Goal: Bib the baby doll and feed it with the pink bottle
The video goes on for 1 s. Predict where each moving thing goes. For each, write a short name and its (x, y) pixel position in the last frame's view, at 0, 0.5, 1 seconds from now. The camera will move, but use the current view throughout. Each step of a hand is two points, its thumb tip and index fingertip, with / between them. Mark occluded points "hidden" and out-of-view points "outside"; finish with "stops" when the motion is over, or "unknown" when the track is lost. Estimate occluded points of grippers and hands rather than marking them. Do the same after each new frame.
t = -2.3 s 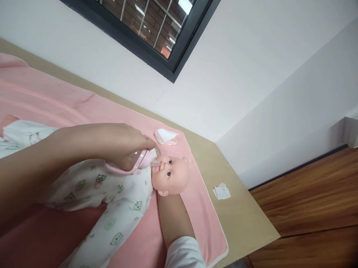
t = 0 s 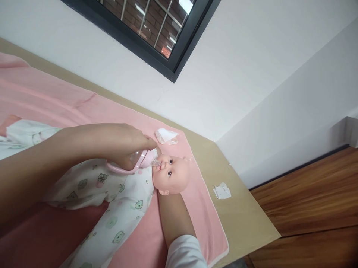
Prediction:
right hand: (158, 176)/(154, 170) (164, 188)/(160, 186) (158, 177)/(155, 173)

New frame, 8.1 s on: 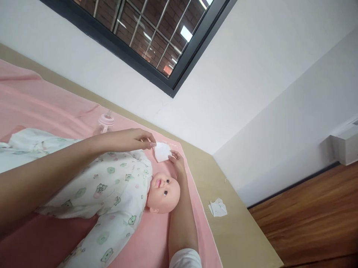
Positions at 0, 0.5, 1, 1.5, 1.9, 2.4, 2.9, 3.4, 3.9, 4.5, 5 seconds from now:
white tissue: (162, 152) (162, 150) (162, 152) (158, 148) (148, 166) (147, 185) (148, 187) (147, 187) (147, 185) (149, 179) (151, 177)
left hand: (156, 145)/(155, 147) (157, 155)/(162, 141) (161, 156)/(159, 155) (166, 145)/(165, 141) (159, 163)/(147, 161) (155, 180)/(146, 178) (155, 182)/(148, 183) (152, 178)/(147, 179) (150, 176)/(146, 175) (151, 174)/(147, 175) (153, 172)/(149, 175)
right hand: (169, 156)/(171, 151) (171, 147)/(166, 141) (174, 143)/(180, 130) (164, 150)/(172, 129) (172, 150)/(177, 141) (165, 162)/(169, 157) stops

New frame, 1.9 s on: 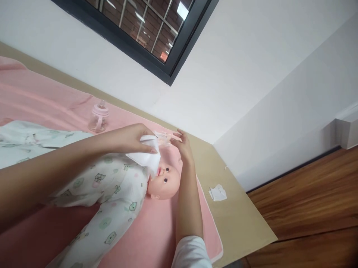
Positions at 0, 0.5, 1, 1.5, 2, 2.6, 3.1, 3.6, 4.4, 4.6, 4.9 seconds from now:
white tissue: (147, 156) (148, 174) (148, 176) (147, 175) (147, 173) (149, 168) (151, 166) (153, 163) (152, 170) (152, 170) (154, 168)
left hand: (157, 151)/(144, 150) (154, 168)/(144, 166) (154, 170)/(147, 171) (151, 167)/(146, 167) (149, 165)/(144, 164) (150, 163)/(146, 164) (152, 161)/(148, 163) (151, 160)/(153, 166) (147, 167)/(150, 174) (145, 167)/(147, 173) (145, 164)/(150, 171)
right hand: (171, 139)/(176, 130) (165, 152)/(169, 147) stops

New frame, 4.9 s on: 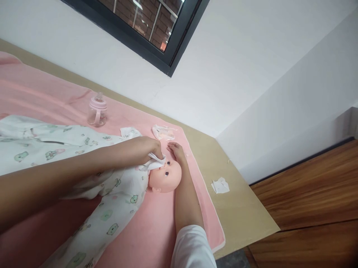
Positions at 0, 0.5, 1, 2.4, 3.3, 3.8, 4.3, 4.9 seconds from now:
left hand: (146, 158)/(151, 165) (146, 155)/(154, 163) (144, 150)/(153, 156) (147, 158)/(152, 164) (152, 151)/(149, 157) (152, 151)/(152, 158) (148, 161)/(152, 168) (149, 157)/(152, 165)

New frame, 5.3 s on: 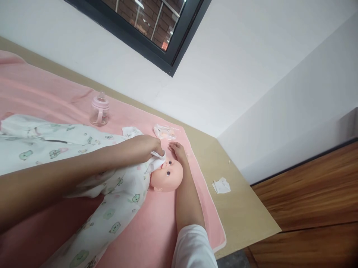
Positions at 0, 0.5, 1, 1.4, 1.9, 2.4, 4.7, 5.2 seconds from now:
pink baby bottle: (100, 110) (100, 110) (100, 110) (100, 110) (100, 110) (93, 108) (93, 88) (134, 111)
white tissue: (157, 159) (157, 140) (151, 131) (153, 133) (176, 146) (171, 132) (166, 131) (166, 131)
clear bottle cap: (190, 156) (190, 156) (190, 156) (190, 156) (190, 156) (190, 156) (191, 148) (191, 125)
left hand: (147, 153)/(156, 161) (150, 140)/(158, 144) unknown
right hand: (171, 144)/(171, 143) (172, 133)/(172, 130) (158, 129)/(159, 119) (167, 128)/(165, 128) (187, 144)/(180, 145) (180, 133)/(176, 129) (184, 145)/(193, 140) (188, 125)/(194, 119)

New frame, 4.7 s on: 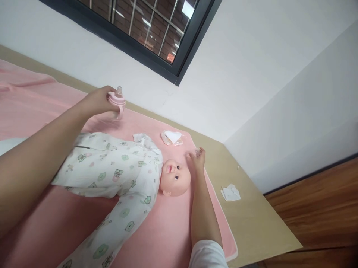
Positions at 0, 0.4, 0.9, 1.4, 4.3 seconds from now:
pink baby bottle: (115, 103) (152, 123) (158, 137) (156, 136) (198, 152)
clear bottle cap: (198, 153) (196, 132) (180, 132) (174, 127) (202, 148)
left hand: (123, 110)/(118, 96) (148, 129)/(160, 112) (160, 144)/(170, 127) (161, 144)/(168, 105) unknown
right hand: (191, 151)/(199, 146) (194, 131)/(200, 126) (172, 137)/(184, 119) (177, 136)/(182, 114) (193, 155)/(207, 146)

